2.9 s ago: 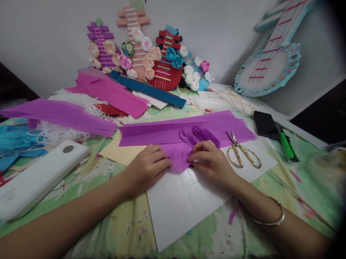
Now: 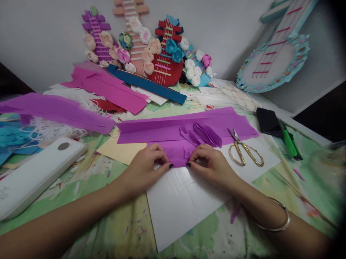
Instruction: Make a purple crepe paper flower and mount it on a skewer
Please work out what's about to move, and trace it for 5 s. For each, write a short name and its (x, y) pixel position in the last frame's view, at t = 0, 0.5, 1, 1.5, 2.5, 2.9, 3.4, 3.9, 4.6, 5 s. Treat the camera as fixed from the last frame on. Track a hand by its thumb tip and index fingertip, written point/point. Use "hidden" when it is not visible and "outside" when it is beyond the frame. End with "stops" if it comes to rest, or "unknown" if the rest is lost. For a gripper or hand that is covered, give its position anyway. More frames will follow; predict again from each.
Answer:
purple crepe paper petal: (179, 158) (178, 158) (178, 159) (179, 156) (179, 158) (181, 169) (183, 174) (186, 165) (178, 156) (180, 158)
left hand: (169, 163)/(167, 167) (168, 164)/(167, 168) (167, 164)/(172, 164) (172, 176)/(178, 167) (169, 174)/(167, 174) (171, 169)/(171, 172) (170, 167)/(177, 166) (178, 175)/(178, 162) (166, 160)/(168, 164) (171, 164)/(175, 162)
right hand: (192, 162)/(191, 164) (193, 163)/(191, 165) (191, 163)/(183, 166) (190, 170)/(184, 171) (195, 174)/(186, 175) (202, 157)/(192, 148) (196, 166)/(181, 158) (202, 157)/(194, 156) (194, 159)/(189, 160) (192, 160)/(188, 163)

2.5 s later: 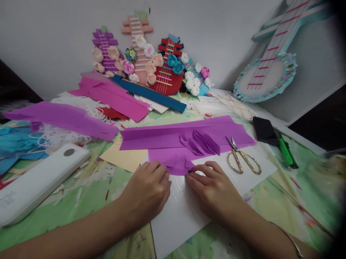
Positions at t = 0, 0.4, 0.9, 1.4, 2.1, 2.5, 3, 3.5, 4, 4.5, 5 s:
purple crepe paper petal: (179, 165) (181, 176) (182, 181) (186, 172) (178, 163) (180, 165) (179, 166) (181, 168) (185, 167) stops
left hand: (169, 180)/(167, 181) (171, 176)/(171, 179) (170, 174)/(176, 173) (178, 182)/(178, 169) (167, 167)/(168, 171) (171, 171)/(175, 169) (171, 174)/(173, 175) (177, 181)/(181, 171) (182, 198)/(193, 173) (182, 199)/(194, 178) (182, 199)/(194, 175)
right hand: (194, 181)/(186, 182) (201, 165)/(191, 156) (195, 173)/(180, 165) (201, 164)/(193, 164) (194, 166)/(188, 167) (192, 167)/(187, 171) (190, 167)/(185, 165) (193, 170)/(186, 169) (200, 167)/(189, 162) (200, 162)/(190, 162) (199, 162)/(190, 160)

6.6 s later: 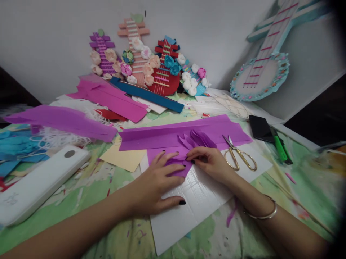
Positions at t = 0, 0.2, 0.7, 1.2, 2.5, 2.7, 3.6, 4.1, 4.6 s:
left hand: (183, 202)/(188, 184) (173, 183)/(177, 179) (169, 171)/(170, 171) (166, 165)/(167, 168) (168, 168)/(168, 171) (167, 167)/(168, 171) (163, 169)/(167, 169) (165, 169)/(168, 170) (170, 166)/(169, 170)
right hand: (196, 161)/(187, 157) (196, 160)/(187, 157) (195, 159)/(187, 157) (188, 169)/(183, 162) (188, 166)/(185, 169) (188, 165)/(186, 168) (187, 164)/(187, 167) stops

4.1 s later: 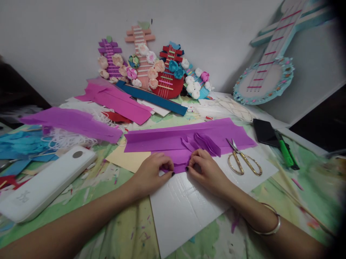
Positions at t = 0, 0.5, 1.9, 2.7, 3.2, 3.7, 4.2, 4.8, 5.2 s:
left hand: (169, 172)/(172, 172) (174, 169)/(173, 172) (168, 168)/(166, 171) (158, 165)/(163, 163) (175, 169)/(180, 156) (180, 175)/(184, 167) (180, 173)/(183, 170) (183, 168)/(184, 165) (181, 161)/(180, 171)
right hand: (191, 167)/(190, 169) (190, 167)/(191, 169) (192, 170)/(185, 174) (195, 169)/(186, 169) (187, 174)/(182, 158) (190, 173)/(187, 165) (187, 170)/(185, 171) (189, 169)/(187, 166) (189, 169)/(187, 166)

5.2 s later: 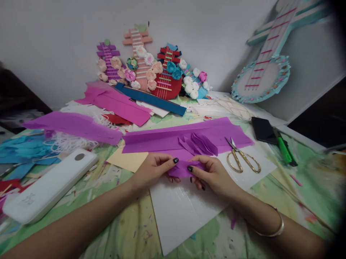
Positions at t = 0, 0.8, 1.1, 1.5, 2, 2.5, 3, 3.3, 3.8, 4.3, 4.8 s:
purple crepe paper petal: (183, 169) (184, 168) (185, 166) (185, 166) (185, 166) (183, 163) (182, 189) (189, 193) (182, 171) (183, 171) (181, 177)
left hand: (181, 160)/(180, 170) (180, 167)/(183, 163) (177, 167)/(179, 164) (176, 168)/(179, 166) (174, 161)/(178, 167) (179, 163)/(175, 152) (178, 186)/(187, 158) (185, 195)/(187, 156) (186, 172)/(184, 154) (185, 172)/(184, 169) (185, 174)/(186, 173)
right hand: (189, 168)/(187, 165) (192, 168)/(186, 163) (198, 168)/(195, 164) (198, 169)/(197, 168) (204, 168)/(197, 169) (195, 162)/(198, 170) (188, 170)/(186, 166) (180, 185)/(178, 185) (188, 168)/(191, 170) (191, 169)/(191, 164) (190, 171)/(195, 170)

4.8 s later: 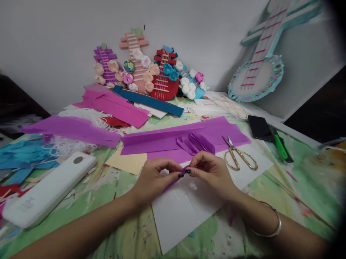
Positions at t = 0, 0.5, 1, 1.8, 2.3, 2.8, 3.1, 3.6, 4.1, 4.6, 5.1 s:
purple crepe paper petal: (178, 176) (177, 178) (175, 170) (181, 165) (181, 169) (177, 168) (178, 166) (180, 166) (175, 174) (179, 161) (180, 156)
left hand: (182, 173)/(183, 172) (183, 174)/(184, 173) (183, 176)/(184, 171) (178, 167)/(173, 166) (181, 172)/(178, 165) (179, 170)/(176, 161) (178, 169)/(173, 163) (177, 167)/(166, 165) (181, 179)/(182, 171) (171, 167)/(173, 161) (169, 157)/(168, 156)
right hand: (187, 170)/(192, 169) (183, 177)/(182, 165) (190, 164)/(190, 165) (191, 161)/(192, 163) (186, 169)/(183, 168) (190, 169)/(186, 167) (192, 167)/(188, 164) (191, 166)/(188, 163) (183, 176)/(178, 174) (195, 157)/(191, 155) (196, 157)/(189, 156)

